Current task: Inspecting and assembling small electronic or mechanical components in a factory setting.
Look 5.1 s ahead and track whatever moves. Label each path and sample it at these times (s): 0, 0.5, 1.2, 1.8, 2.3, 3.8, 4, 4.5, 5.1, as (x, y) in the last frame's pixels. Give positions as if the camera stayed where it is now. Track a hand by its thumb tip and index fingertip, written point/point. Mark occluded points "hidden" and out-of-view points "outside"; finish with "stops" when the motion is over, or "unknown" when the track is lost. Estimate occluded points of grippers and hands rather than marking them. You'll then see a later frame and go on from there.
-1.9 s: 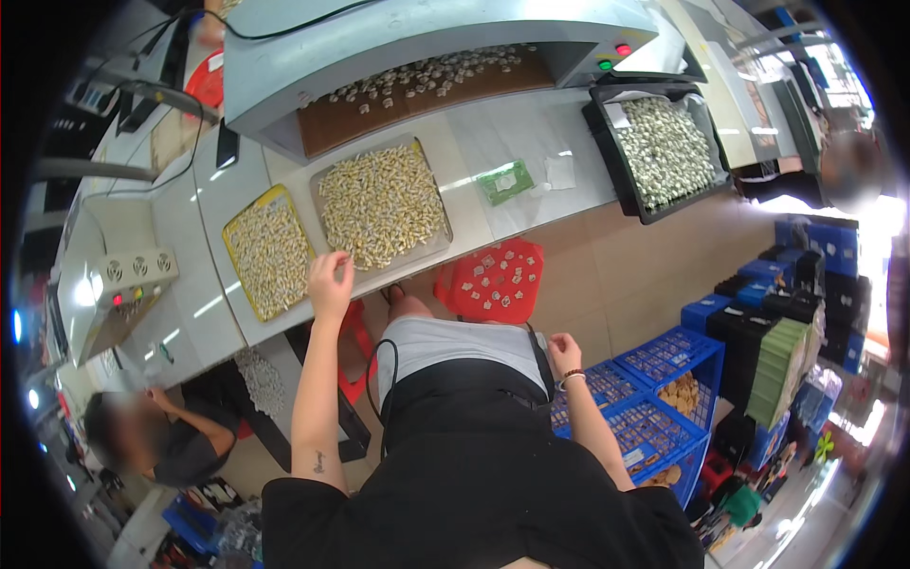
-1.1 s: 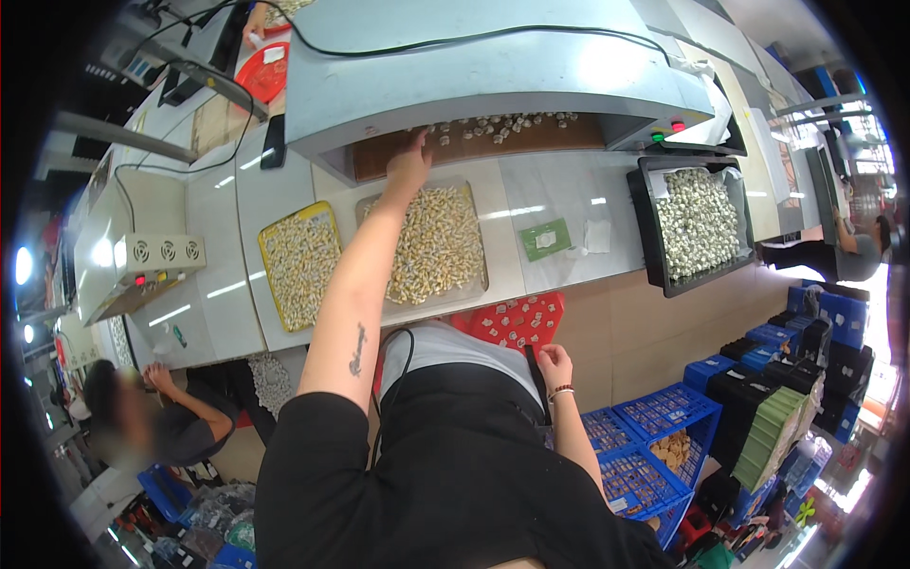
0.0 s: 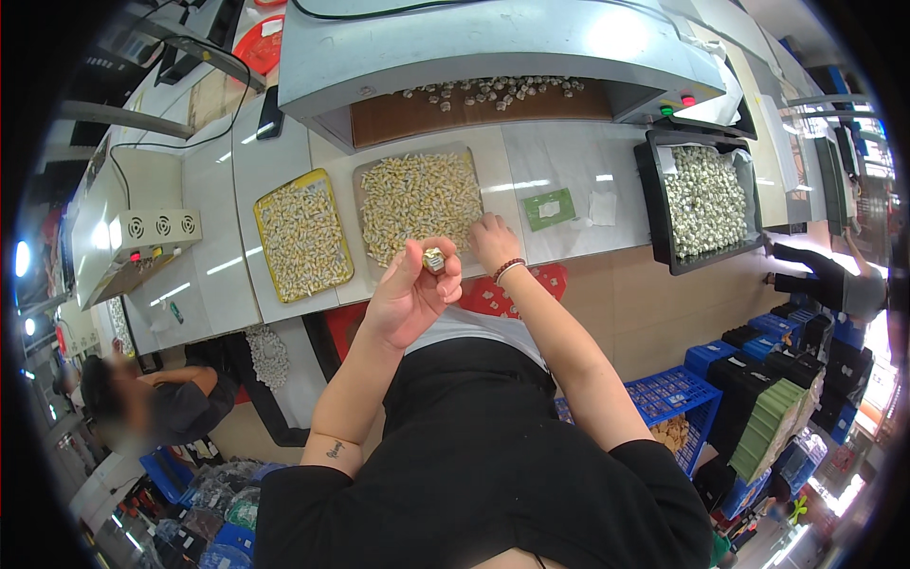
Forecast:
white and gold toy torso piece: (434, 259) (447, 296) (522, 377) (543, 401) (557, 412) (558, 420) (558, 420) (558, 418) (563, 411)
white and gold toy limb piece: hidden hidden (587, 356) (597, 397) (609, 404) (576, 422) (574, 420) (571, 417) (580, 419)
left hand: (403, 241)/(453, 244) (403, 284)/(466, 280) (503, 402)/(534, 348) (523, 428)/(542, 371) (538, 435)/(542, 378) (553, 457)/(553, 403) (553, 455)/(555, 406) (558, 441)/(554, 405) (561, 433)/(559, 403)
right hand: (476, 237)/(476, 232) (473, 235)/(475, 233) (601, 355)/(590, 342) (610, 392)/(602, 385) (618, 388)/(608, 392) (590, 421)/(597, 411) (586, 420)/(594, 410) (580, 419)/(589, 413) (596, 425)/(596, 415)

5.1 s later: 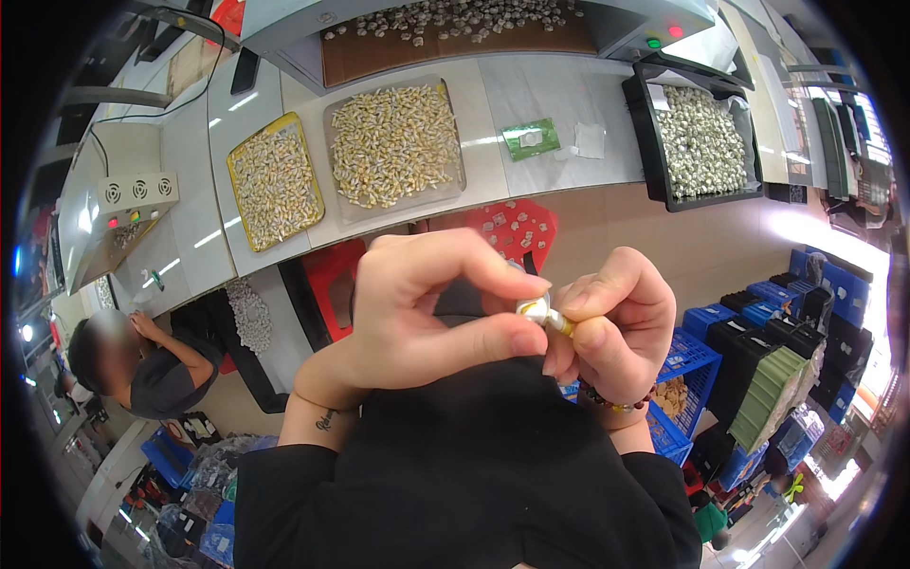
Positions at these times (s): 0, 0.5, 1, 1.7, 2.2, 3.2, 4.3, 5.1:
white and gold toy torso piece: (533, 309) (532, 283) (526, 310) (530, 326) (518, 316) (528, 341) (420, 270) (383, 322)
white and gold toy limb piece: (559, 321) (552, 294) (546, 333) (553, 337) (580, 334) (553, 355) hidden hidden
left hand: (534, 342)/(527, 297) (512, 278)/(508, 275) (508, 334)/(523, 292) (513, 322)/(523, 303) (489, 264)/(521, 291) (518, 352)/(513, 327) (406, 254)/(423, 252) (373, 318)/(397, 315)
right hand: (582, 330)/(581, 316) (549, 347)/(585, 262) (541, 332)/(566, 320) (552, 337)/(580, 335) (559, 336)/(603, 334) (545, 358)/(579, 360) (456, 175)/(458, 163) (462, 270)/(459, 264)

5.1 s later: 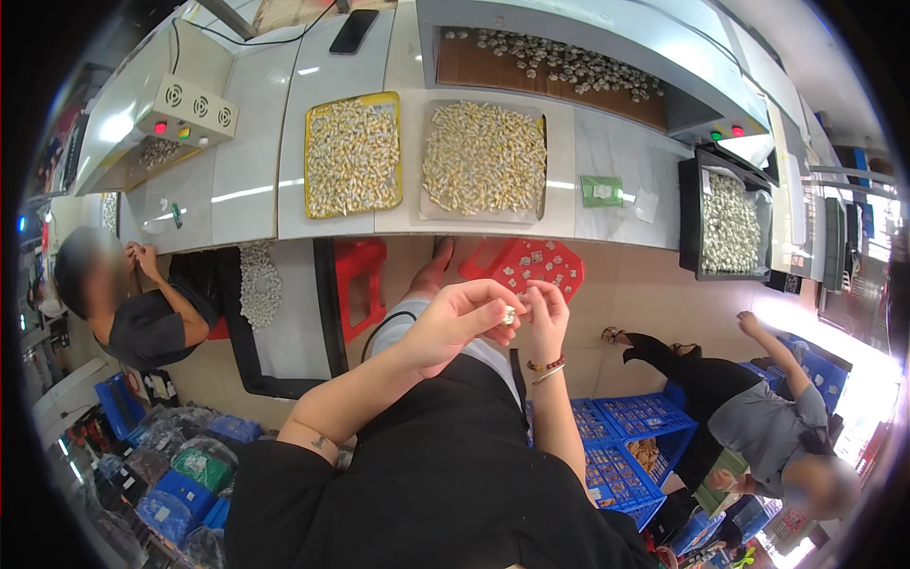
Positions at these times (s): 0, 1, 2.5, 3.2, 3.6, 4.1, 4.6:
white and gold toy torso piece: (508, 314) (367, 324) (250, 75) (263, 100) (276, 117) (282, 128) (285, 107)
white and gold toy limb piece: hidden hidden (308, 64) (307, 88) (288, 96) (283, 104) (302, 89)
left hand: (503, 308)/(520, 311) (354, 317)/(380, 313) (223, 75)/(271, 68) (258, 119)/(275, 77) (278, 145)/(273, 92) (289, 156)/(277, 102) (279, 134)/(290, 91)
right hand: (533, 291)/(530, 286) (469, 282)/(470, 273) (319, 58)/(313, 56) (296, 115)/(317, 77) (278, 130)/(293, 80) (285, 118)/(292, 86) (296, 110)/(309, 72)

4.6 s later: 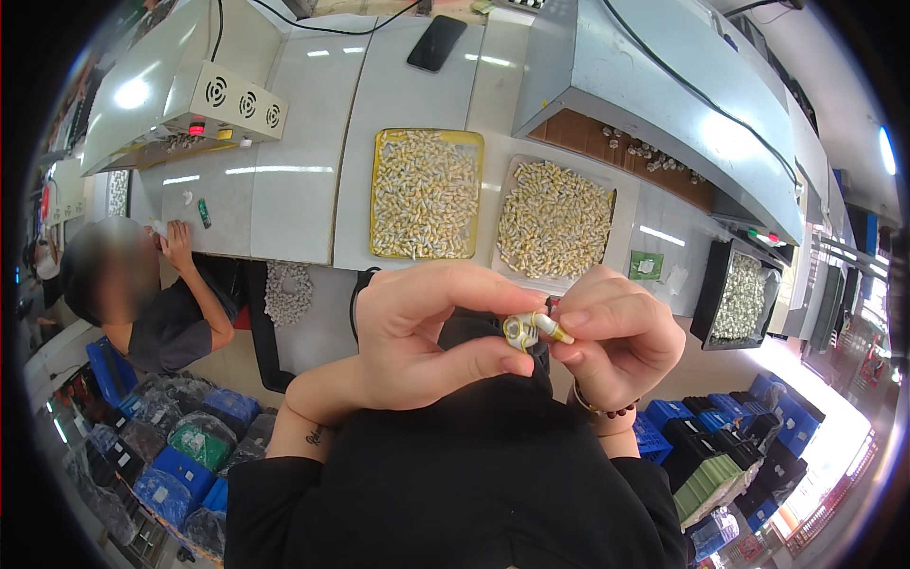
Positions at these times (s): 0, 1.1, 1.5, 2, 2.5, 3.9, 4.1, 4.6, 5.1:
white and gold toy torso piece: (522, 331) (530, 346) (530, 354) (540, 368) (536, 359) (538, 374) (538, 372) (535, 373) (549, 346)
white and gold toy limb piece: (552, 329) (568, 378) (588, 366) (602, 377) (576, 383) (563, 388) (561, 383) (554, 378) (567, 365)
left hand: (525, 374)/(523, 306) (520, 374)/(544, 319) (516, 387)/(541, 324) (521, 417)/(549, 348) (522, 409)/(540, 337) (532, 416)/(533, 344) (533, 418)/(538, 349) (535, 396)/(537, 340) (547, 388)/(555, 327)
right hand: (541, 348)/(570, 322) (560, 375)/(596, 380) (581, 362)/(596, 344) (607, 365)/(607, 345) (580, 377)/(605, 363) (546, 393)/(584, 378) (541, 394)/(583, 381) (545, 384)/(576, 379) (547, 381)/(591, 362)

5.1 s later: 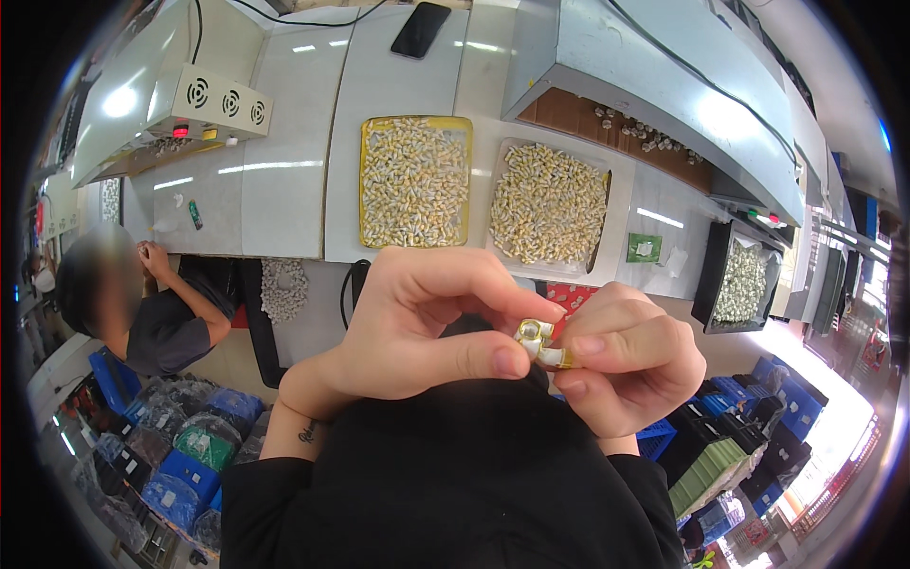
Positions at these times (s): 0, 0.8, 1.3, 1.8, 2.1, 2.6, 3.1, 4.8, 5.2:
white and gold toy limb piece: (555, 357) (560, 350) (554, 342) (557, 346) (553, 347) (551, 330) (551, 323) hidden hidden
left hand: (530, 384)/(541, 316) (520, 353)/(548, 312) (527, 352)/(540, 319) (527, 345)/(547, 331) (520, 339)/(542, 338) (526, 321)/(532, 330) (531, 318)/(534, 329) (418, 208)/(413, 174) (417, 205)/(409, 170)
right hand: (534, 375)/(580, 354) (528, 377)/(582, 346) (538, 345)/(581, 329) (562, 362)/(587, 330) (567, 342)/(588, 329) (564, 328)/(591, 312) (562, 330)/(585, 310) (511, 216)/(512, 210) (464, 211)/(460, 198)

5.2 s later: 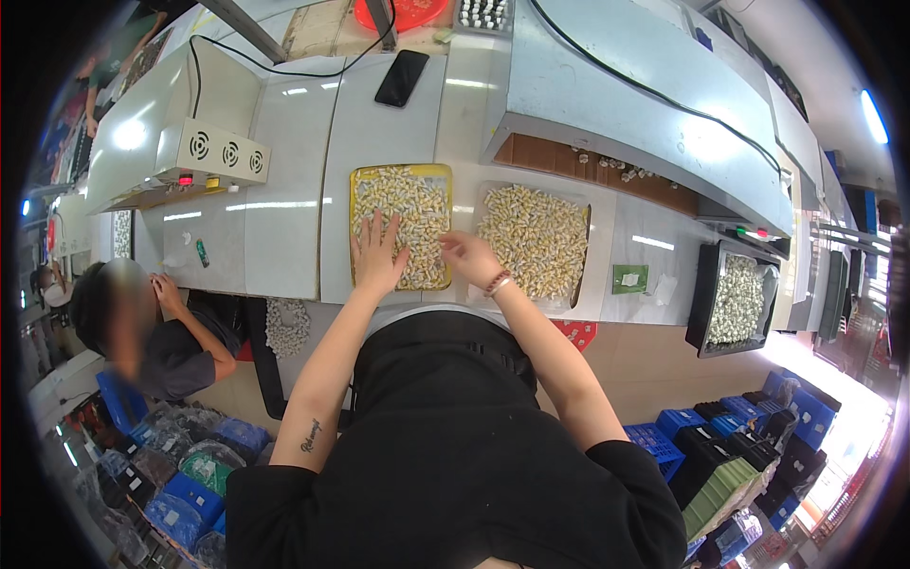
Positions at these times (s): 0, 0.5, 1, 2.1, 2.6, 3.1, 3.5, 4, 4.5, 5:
white and gold toy torso piece: hidden hidden hidden hidden (515, 272) (452, 279) (449, 265) (445, 242) (397, 298) (403, 348)
white and gold toy limb piece: hidden hidden hidden hidden hidden hidden hidden hidden (489, 273) (455, 350)
left hand: (404, 249)/(395, 216) (390, 244)/(379, 213) (318, 365)/(295, 352) (316, 332)/(302, 313) (455, 273)/(457, 245) (457, 285)/(460, 266) (448, 271)/(453, 250) (432, 249)/(452, 226) (386, 311)/(411, 269) (400, 366)/(411, 313)
right hand: (447, 254)/(443, 242) (573, 202)/(593, 188) (594, 154)/(611, 155) (627, 149)/(618, 136) (535, 264)/(528, 257) (486, 278)/(485, 274) (535, 228)/(538, 223) (547, 217)/(546, 216) (497, 281)/(499, 266) (464, 355)/(472, 347)

